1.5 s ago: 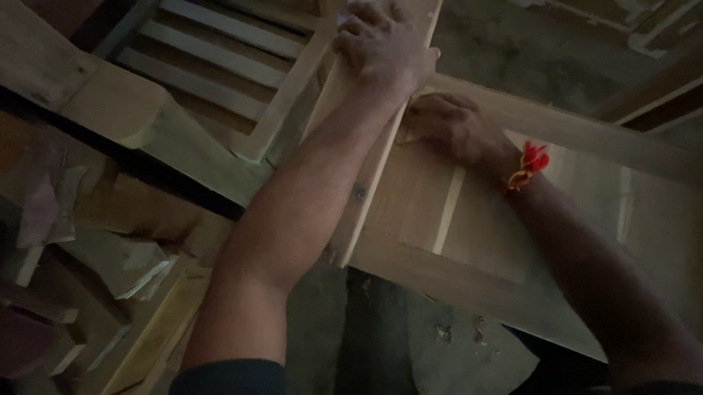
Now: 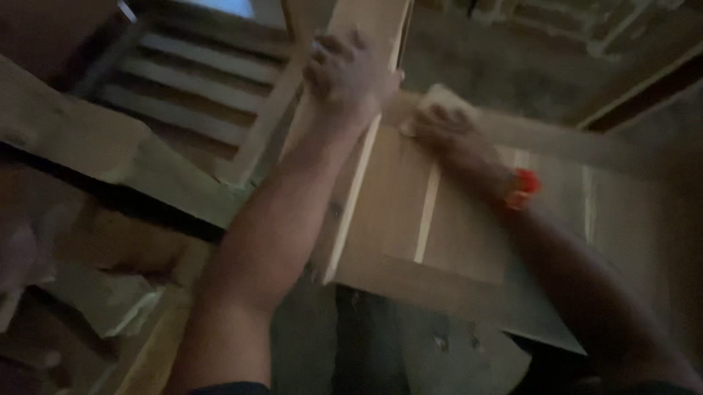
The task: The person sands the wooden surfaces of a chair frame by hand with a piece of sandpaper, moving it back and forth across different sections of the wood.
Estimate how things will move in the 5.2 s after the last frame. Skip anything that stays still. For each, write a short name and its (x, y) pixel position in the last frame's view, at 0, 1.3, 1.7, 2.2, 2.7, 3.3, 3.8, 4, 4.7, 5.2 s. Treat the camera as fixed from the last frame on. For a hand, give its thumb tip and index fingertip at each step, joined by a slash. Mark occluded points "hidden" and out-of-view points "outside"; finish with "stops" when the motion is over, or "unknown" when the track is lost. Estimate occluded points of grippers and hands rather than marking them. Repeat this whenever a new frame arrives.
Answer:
piece of brown sandpaper: (442, 108) (577, 142) (414, 98) (637, 160) (505, 122) (462, 116) (427, 98) (418, 102) (476, 125) (502, 144)
right hand: (429, 147)/(416, 130) (554, 160)/(549, 144) (401, 109)/(399, 105) (636, 171)/(616, 158) (489, 144)/(475, 131) (457, 132)/(449, 121) (410, 126)/(404, 113) (385, 143)/(378, 123) (465, 168)/(456, 148) (484, 170)/(484, 152)

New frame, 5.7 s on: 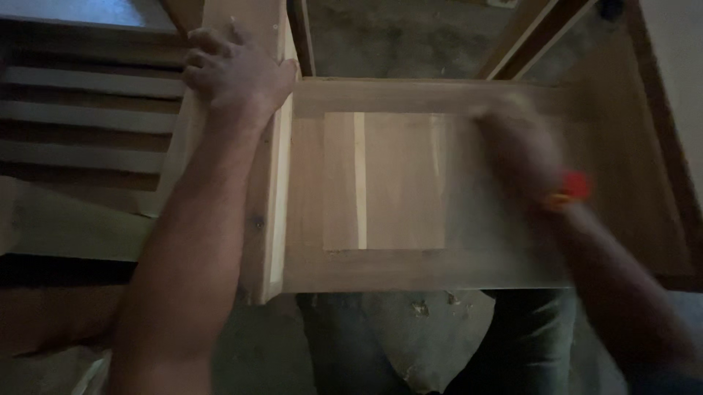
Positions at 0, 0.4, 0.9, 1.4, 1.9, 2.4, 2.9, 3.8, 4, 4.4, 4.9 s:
piece of brown sandpaper: (503, 110) (484, 111) (481, 103) (477, 106) (592, 115) (522, 112) (564, 113) (553, 114) (468, 104) (587, 109) (373, 94)
right hand: (483, 132)/(479, 115) (480, 134)/(473, 119) (486, 135)/(480, 119) (465, 134)/(469, 118) (578, 124)/(588, 113) (518, 131)/(522, 111) (524, 126)/(531, 115) (520, 121)/(527, 108) (447, 131)/(448, 109) (540, 106)/(550, 99) (354, 121)/(355, 108)

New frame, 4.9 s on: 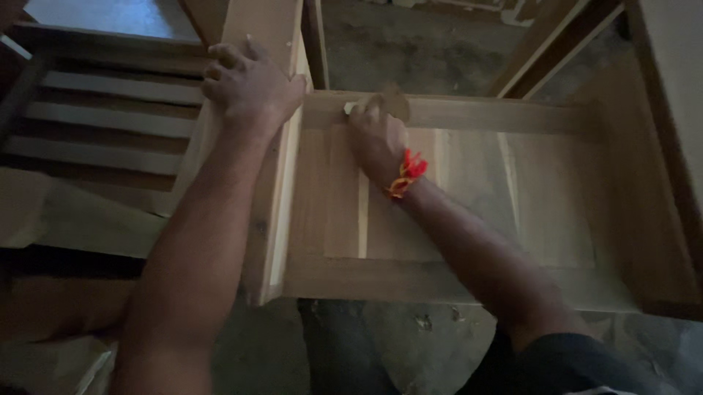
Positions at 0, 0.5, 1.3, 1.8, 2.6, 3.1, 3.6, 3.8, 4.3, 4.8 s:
piece of brown sandpaper: (384, 105) (573, 130) (337, 93) (402, 92) (452, 77) (593, 41) (685, 52) outside outside (634, 64)
left hand: (297, 81)/(240, 34) (295, 70)/(235, 31) (307, 73)/(247, 25) (309, 71)/(252, 25) (314, 69)/(267, 25) (357, 154)/(336, 127) (502, 156)/(478, 120) (567, 166)/(555, 133) (592, 212)/(589, 177) (457, 169)/(438, 119)
right hand: (364, 131)/(366, 118) (539, 115)/(547, 110) (327, 124)/(327, 117) (382, 119)/(370, 105) (456, 97)/(447, 95) (626, 56)/(592, 63) outside/(666, 72) outside outside (651, 103)/(627, 105)

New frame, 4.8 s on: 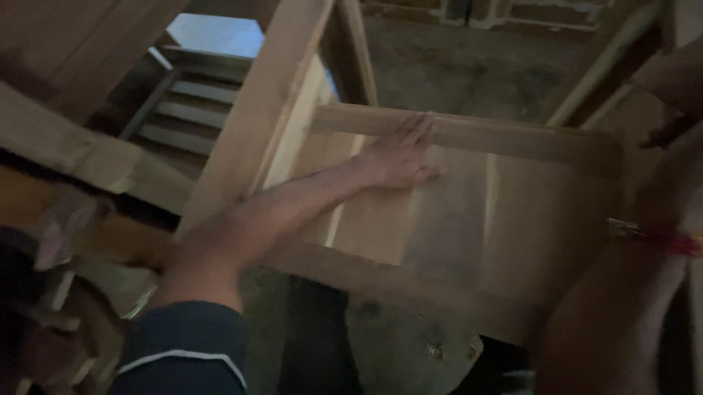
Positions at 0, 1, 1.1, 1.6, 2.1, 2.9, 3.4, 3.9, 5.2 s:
piece of brown sandpaper: (672, 79) (429, 145) (426, 144) (448, 140) (434, 117) (444, 122) (437, 116) (503, 116) (529, 125)
left hand: (442, 174)/(435, 126) (388, 138)/(390, 103) (397, 143)/(406, 100) (424, 150)/(444, 115) (409, 119)/(415, 112) (426, 137)/(419, 138) (420, 137)/(410, 145) (404, 138)/(387, 135) (364, 120)/(358, 115)
right hand: (692, 124)/(666, 126) (452, 141)/(442, 144) (444, 144)/(435, 145) (465, 115)/(458, 104) (465, 110)/(445, 112) (455, 116)/(438, 112) (440, 121)/(418, 129) (501, 111)/(485, 98) (514, 126)/(510, 121)

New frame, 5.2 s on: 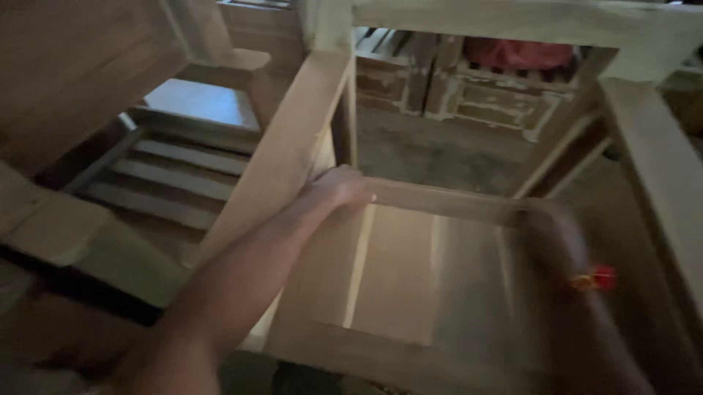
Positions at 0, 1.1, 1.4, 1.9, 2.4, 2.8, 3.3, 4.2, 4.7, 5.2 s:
piece of brown sandpaper: (532, 208) (562, 210) (499, 202) (532, 207) (581, 212) (544, 208) (537, 212) (514, 199) (561, 217) (532, 200)
right hand: (519, 209)/(512, 204) (555, 214)/(544, 213) (498, 215)/(493, 211) (522, 217)/(524, 214) (564, 215)/(576, 204) (547, 213)/(542, 212) (546, 218)/(531, 205) (512, 205)/(511, 202) (539, 208)/(537, 200) (507, 212)/(502, 199)

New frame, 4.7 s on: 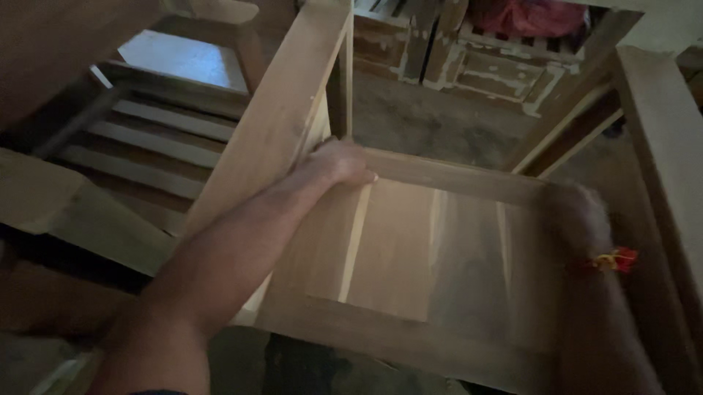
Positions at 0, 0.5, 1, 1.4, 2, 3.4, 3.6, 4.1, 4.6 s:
piece of brown sandpaper: (555, 193) (527, 176) (521, 188) (566, 205) (555, 188) (567, 196) (539, 194) (543, 192) (571, 202)
right hand: (533, 184)/(531, 176) (501, 188)/(497, 174) (507, 196)/(501, 184) (546, 207)/(544, 194) (531, 198)/(531, 193) (534, 204)/(544, 203) (530, 199)/(543, 200) (527, 201)/(530, 203) (539, 211)/(546, 209)

